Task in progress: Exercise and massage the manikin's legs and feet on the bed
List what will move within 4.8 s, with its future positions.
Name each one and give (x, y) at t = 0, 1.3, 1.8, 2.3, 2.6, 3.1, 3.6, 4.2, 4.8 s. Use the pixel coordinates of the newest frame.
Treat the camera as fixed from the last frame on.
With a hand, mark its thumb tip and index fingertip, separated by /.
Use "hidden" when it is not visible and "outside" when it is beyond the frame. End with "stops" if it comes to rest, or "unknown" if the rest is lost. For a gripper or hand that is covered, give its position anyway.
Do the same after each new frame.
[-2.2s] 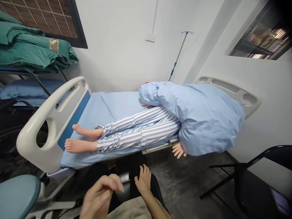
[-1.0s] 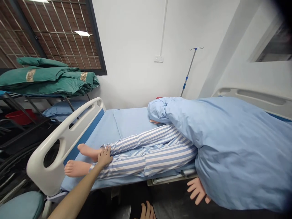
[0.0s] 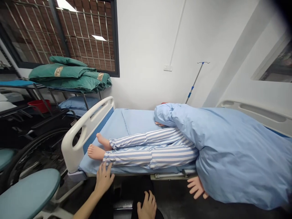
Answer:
right hand: (144, 204)/(145, 193) (107, 151)/(107, 152) (106, 151)/(104, 150) (125, 144)/(125, 147) (126, 148)/(126, 152) stops

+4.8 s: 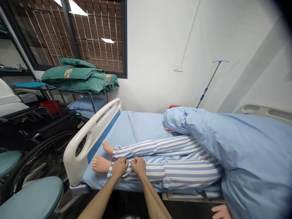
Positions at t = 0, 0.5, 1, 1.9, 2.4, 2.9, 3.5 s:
left hand: (126, 161)/(125, 162) (127, 160)/(125, 162) (127, 161)/(126, 162) (127, 167)/(128, 166) (127, 170)/(129, 167) (136, 180)/(135, 165) (131, 173)/(135, 164)
right hand: (134, 161)/(135, 165) (134, 161)/(135, 165) (134, 161)/(135, 165) (134, 162)/(135, 165) (134, 162)/(135, 166) (98, 176)/(104, 160) (94, 167)/(100, 149)

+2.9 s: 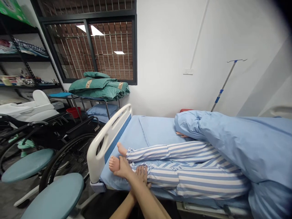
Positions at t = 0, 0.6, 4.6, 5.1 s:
left hand: (149, 183)/(147, 167) (144, 176)/(147, 167) (122, 145)/(121, 145) (122, 151)/(120, 152)
right hand: (115, 174)/(119, 160) (111, 166)/(116, 150) (130, 159)/(130, 153) (130, 159)/(130, 154)

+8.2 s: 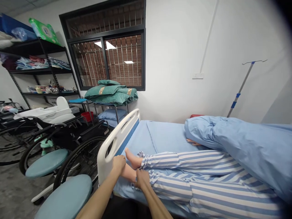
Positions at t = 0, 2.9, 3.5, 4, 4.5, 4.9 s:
manikin's bare foot and lower leg: (134, 160) (130, 155) stops
left hand: (125, 158)/(123, 160) (127, 161)/(128, 163) (124, 163)/(123, 163) stops
right hand: (136, 183)/(138, 173) (132, 166)/(134, 157) stops

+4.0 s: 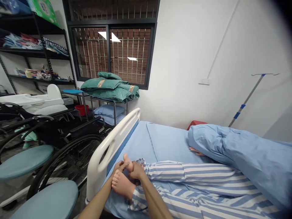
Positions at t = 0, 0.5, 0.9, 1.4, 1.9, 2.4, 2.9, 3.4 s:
right hand: (131, 175)/(132, 166) (130, 175)/(132, 166) (130, 175)/(132, 166) (130, 175)/(132, 166) (130, 176)/(132, 166) (129, 174)/(132, 166) (133, 183)/(132, 174) (129, 204)/(131, 186)

